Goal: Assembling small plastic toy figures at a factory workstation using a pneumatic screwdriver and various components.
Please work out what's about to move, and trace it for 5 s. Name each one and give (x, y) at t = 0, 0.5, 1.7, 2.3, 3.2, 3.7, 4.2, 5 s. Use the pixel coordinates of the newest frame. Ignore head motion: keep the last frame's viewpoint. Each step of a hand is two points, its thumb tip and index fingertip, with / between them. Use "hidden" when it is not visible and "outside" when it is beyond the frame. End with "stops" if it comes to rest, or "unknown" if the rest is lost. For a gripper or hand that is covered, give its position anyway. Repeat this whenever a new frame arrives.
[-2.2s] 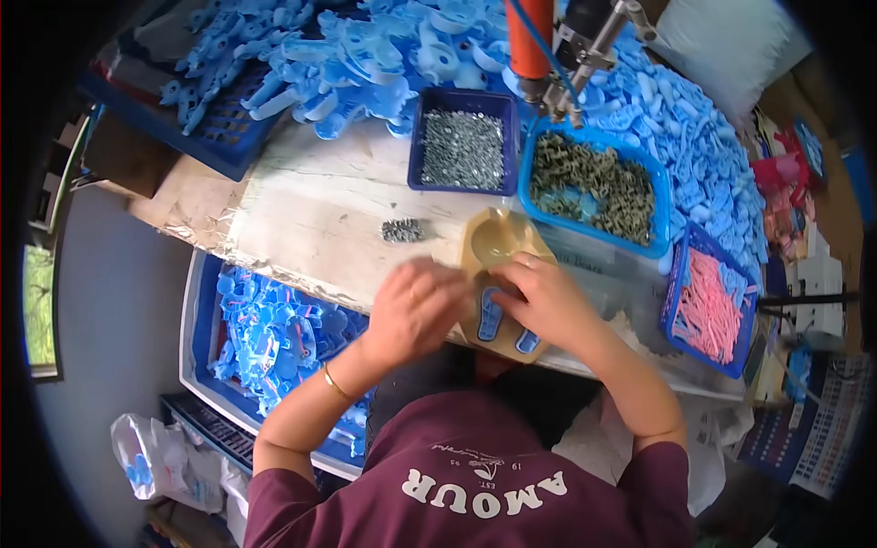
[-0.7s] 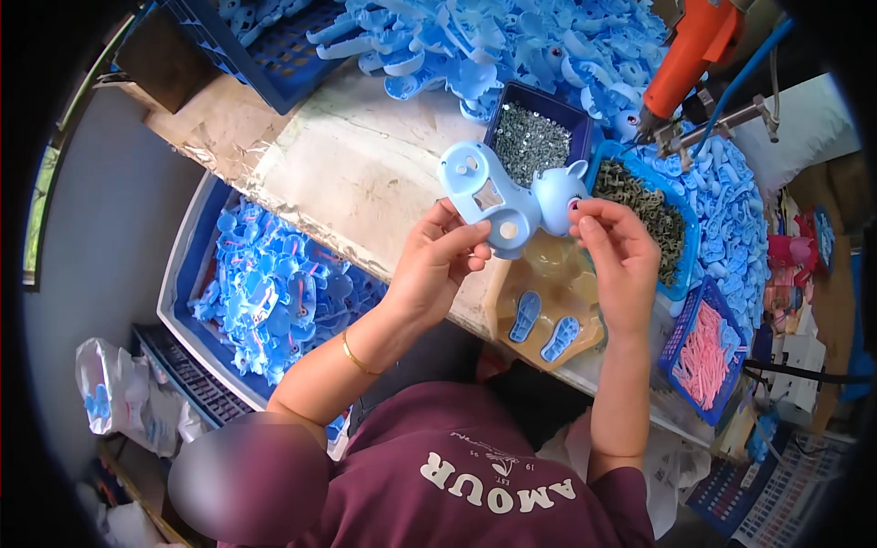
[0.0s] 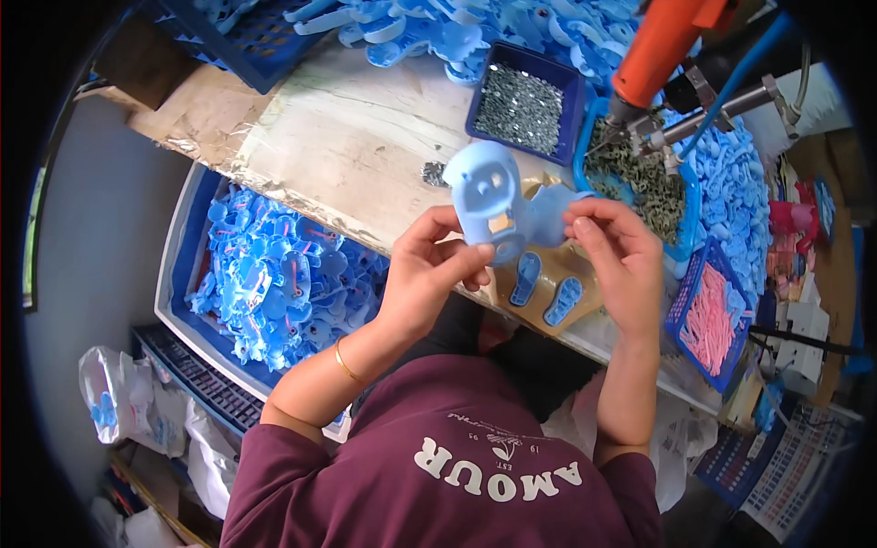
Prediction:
blue toy animal body shell: (510, 205) (545, 253) stops
small olive crank piece: hidden hidden hidden (593, 235) (576, 252) (567, 261) (566, 265) (519, 258)
pink plastic link arm: hidden hidden hidden hidden (684, 289) (591, 277) (591, 272) (541, 268)
left hand: (486, 253)/(479, 227) (526, 314)/(554, 291) (538, 298)/(558, 246) (598, 231)/(596, 242) (589, 249)/(585, 254) (578, 245)/(571, 255) (573, 250)/(566, 255) (510, 199)/(509, 207)
right hand: (580, 222)/(574, 206) (625, 270)/(621, 255) (649, 196)/(646, 189) (610, 268)/(614, 253) (684, 289)/(682, 277) (591, 296)/(598, 276) (590, 284)/(607, 291) (533, 271)/(538, 263)

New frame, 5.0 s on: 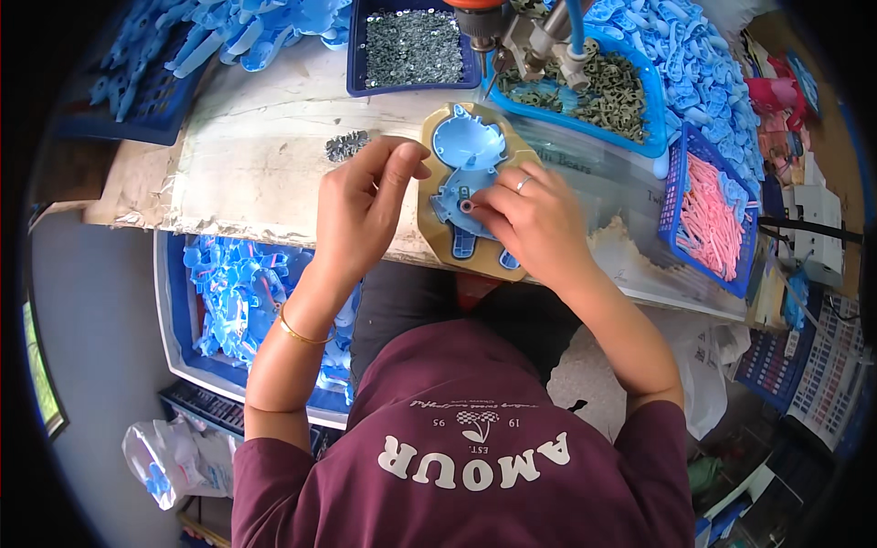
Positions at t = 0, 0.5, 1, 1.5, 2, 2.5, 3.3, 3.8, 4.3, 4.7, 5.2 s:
blue toy animal body shell: (473, 185) (480, 186) (489, 183) (476, 155) (488, 184) (470, 188) (470, 188) (470, 188) (470, 188) (470, 188) (487, 193)
pink plastic link arm: (482, 210) (493, 210) (496, 202) (498, 205) stops
orange electric screwdriver: (477, 11) (477, 11) (477, 11) (477, 11) outside outside outside outside outside (617, 0) (636, 43)
left hand: (410, 147)/(421, 155) (469, 240)/(470, 213) (469, 234)/(468, 206) (461, 228)/(465, 198) (476, 221)/(472, 206) (458, 155)/(448, 146) (424, 59)/(412, 55) (424, 70)/(409, 63) (422, 47)/(423, 35) (490, 170)/(478, 156) (512, 204)/(497, 187)
right hand: (478, 215)/(481, 205) (502, 217)/(502, 206) (526, 214)/(530, 210) (414, 91)/outside unknown

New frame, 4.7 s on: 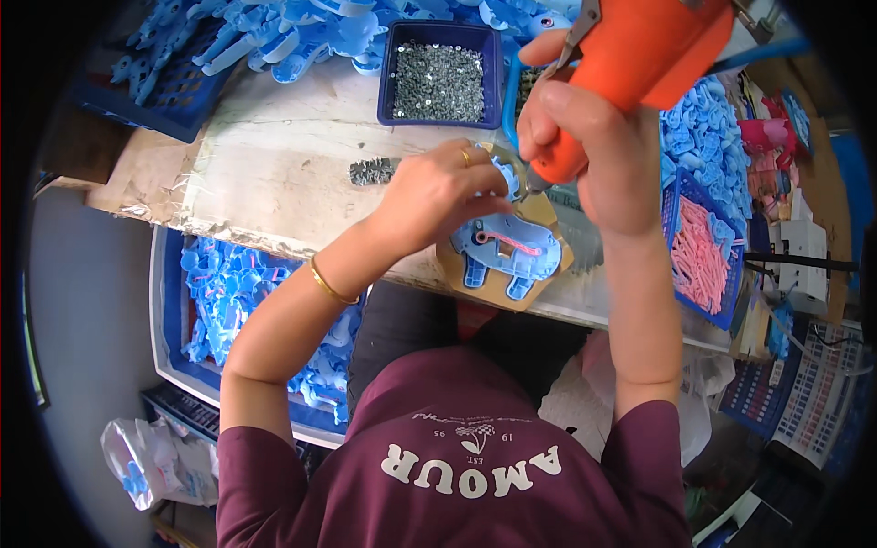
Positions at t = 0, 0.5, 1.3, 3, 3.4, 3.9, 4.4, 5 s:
blue toy animal body shell: (502, 230) (508, 229) (509, 226) (504, 226) (504, 230) (502, 232) (523, 249) hidden
blue toy leg piece: (474, 273) (474, 273) hidden hidden hidden hidden (452, 300) hidden
blue toy leg piece: (518, 286) (518, 286) (518, 286) (518, 286) (518, 286) (518, 286) (518, 320) hidden
pink plastic link arm: (511, 242) (511, 242) (511, 242) (511, 242) (511, 242) (511, 242) (519, 265) hidden
orange electric screwdriver: (633, 62) (647, 106) (659, 153) hidden hidden hidden outside outside
black pneumatic screwdriver: hidden hidden hidden (626, 32) (663, 105) (625, 97) outside outside
left hand: (504, 207)/(494, 193) (521, 240)/(509, 224) (531, 274)/(525, 241) (487, 279)/(502, 250) (493, 279)/(497, 242) (490, 278)/(499, 241) (444, 288)/(451, 274) (257, 289)/(248, 252)
right hand: (551, 83)/(527, 55) (564, 134)/(532, 91) (585, 184)/(569, 141) unknown

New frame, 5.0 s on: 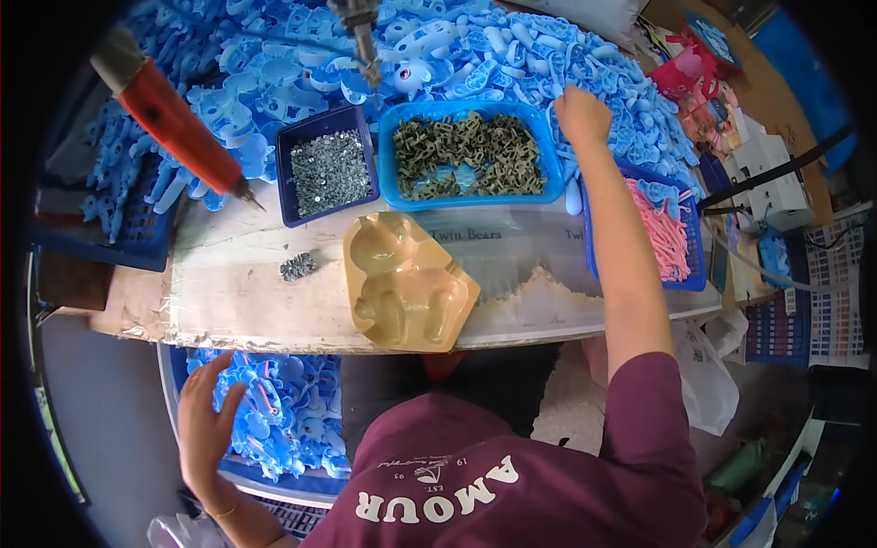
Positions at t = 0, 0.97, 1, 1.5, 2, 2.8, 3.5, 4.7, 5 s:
blue toy leg piece: hidden (431, 287) (429, 288) (416, 282) (439, 281) (438, 308) (436, 331) stops
blue toy leg piece: hidden hidden hidden hidden (622, 111) (463, 256) (393, 319) hidden hidden
blue toy animal body shell: hidden hidden hidden hidden hidden hidden hidden (379, 258) (400, 280)
left hand: (232, 384)/(220, 357) (425, 330)/(426, 301) (423, 332)/(424, 303) (408, 321)/(411, 294) (428, 319)/(431, 292) (442, 352)/(447, 323) (272, 266)/(264, 246) (428, 330)/(432, 311) (407, 353)/(400, 338)
right hand: (554, 99)/(570, 98) (573, 92)/(575, 81) (578, 86)/(581, 74) (595, 88)/(595, 64) (615, 125)/(624, 117) (476, 250)/(464, 217) (398, 300)/(391, 282) (426, 278)/(416, 256) (442, 283)/(430, 265)

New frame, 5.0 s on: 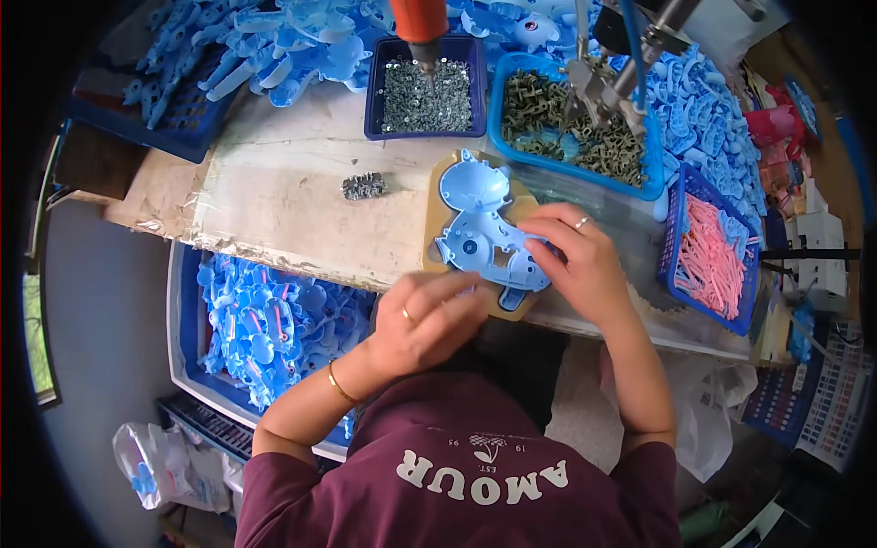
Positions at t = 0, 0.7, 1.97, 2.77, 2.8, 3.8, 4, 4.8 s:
small olive crank piece: hidden hidden (554, 234) (488, 253) (487, 254) (515, 245) (518, 246) (476, 243)
pink plastic link arm: hidden hidden hidden hidden hidden (554, 248) (552, 248) (497, 253)
left hand: (471, 311)/(481, 292) (503, 284)/(512, 224) (549, 251)/(549, 208) (490, 243)/(496, 236) (490, 244)/(495, 236) (508, 227)/(510, 231) (510, 228)/(512, 231) (441, 196)/(446, 185)
right hand: (529, 247)/(523, 224) (529, 290)/(531, 233) (579, 235)/(568, 216) (694, 235)/(697, 231) (695, 235)/(698, 231) (564, 254)/(573, 245) (565, 254)/(573, 249) (485, 254)/(490, 243)

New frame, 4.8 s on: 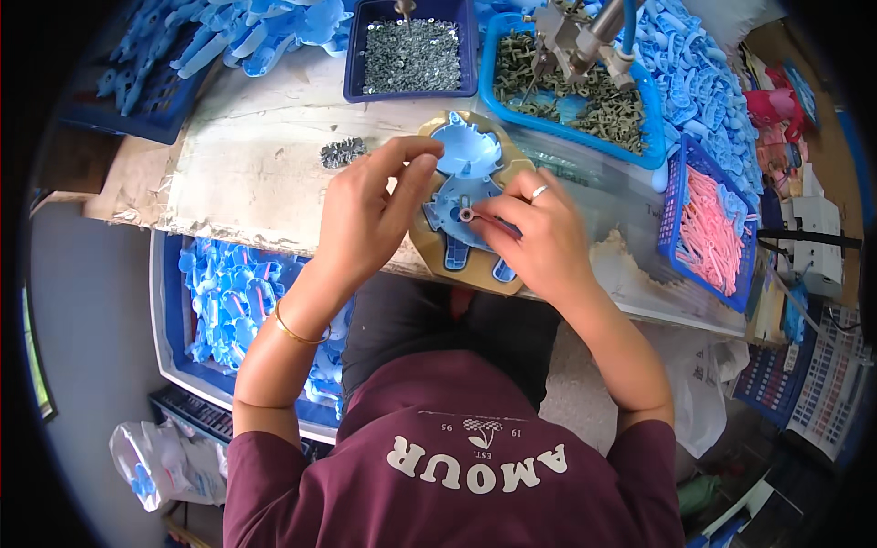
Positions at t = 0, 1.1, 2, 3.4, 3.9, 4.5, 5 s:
orange electric screwdriver: (406, 7) hidden outside (644, 37) (659, 68) (678, 82) (666, 96)
blue toy animal body shell: (469, 192) (481, 196) stops
small olive crank piece: (466, 211) hidden (418, 190) hidden hidden hidden hidden
pink plastic link arm: (491, 221) (488, 216) (514, 224) stops
left hand: (430, 159)/(434, 148) (454, 252)/(462, 219) (396, 82)/(392, 75) (496, 199)/(490, 183) (511, 213)/(502, 203) (514, 226)/(514, 210) (520, 245)/(517, 211)
right hand: (478, 223)/(482, 210) (519, 234)/(525, 227) unknown

